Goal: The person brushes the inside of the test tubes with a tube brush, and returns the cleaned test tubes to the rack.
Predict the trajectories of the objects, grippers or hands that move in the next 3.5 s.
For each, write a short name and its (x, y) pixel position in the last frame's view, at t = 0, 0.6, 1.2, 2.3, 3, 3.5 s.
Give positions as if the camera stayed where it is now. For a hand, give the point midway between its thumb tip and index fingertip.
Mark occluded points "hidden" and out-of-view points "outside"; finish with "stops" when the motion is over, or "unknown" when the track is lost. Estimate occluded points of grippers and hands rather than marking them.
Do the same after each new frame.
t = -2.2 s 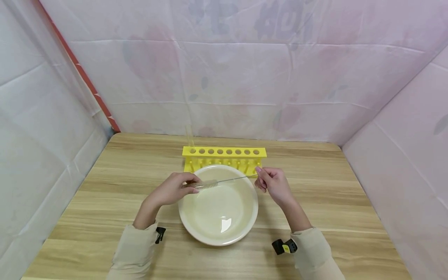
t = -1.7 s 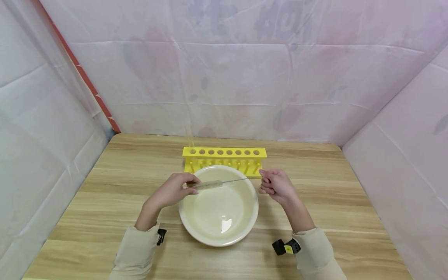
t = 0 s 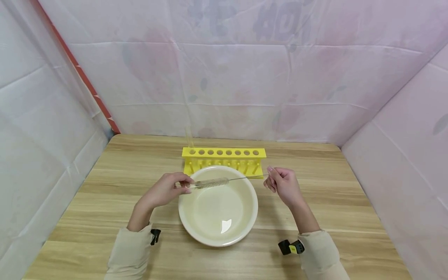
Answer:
clear glass test tube: (192, 185) (192, 185) (176, 186) (185, 185) (189, 183) (193, 183)
wire test tube brush: (234, 180) (238, 178) (263, 177) (249, 178) (241, 176) (231, 177)
left hand: (197, 190) (197, 190) (178, 191) (186, 194) (193, 188) (199, 187)
right hand: (280, 177) (285, 176) (311, 177) (294, 177) (285, 175) (274, 174)

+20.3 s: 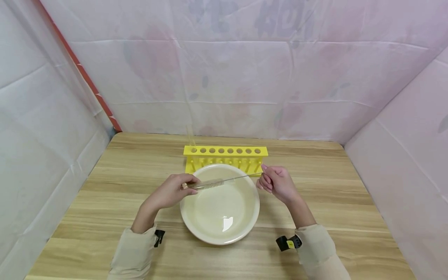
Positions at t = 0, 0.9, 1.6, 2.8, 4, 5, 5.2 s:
wire test tube brush: (230, 179) (236, 181) (239, 180) (247, 180) (250, 178) (255, 178) (255, 177)
left hand: (204, 191) (202, 193) (200, 192) (193, 194) stops
right hand: (275, 176) (284, 179) (286, 176) (295, 178) (299, 177) (307, 176) (305, 176)

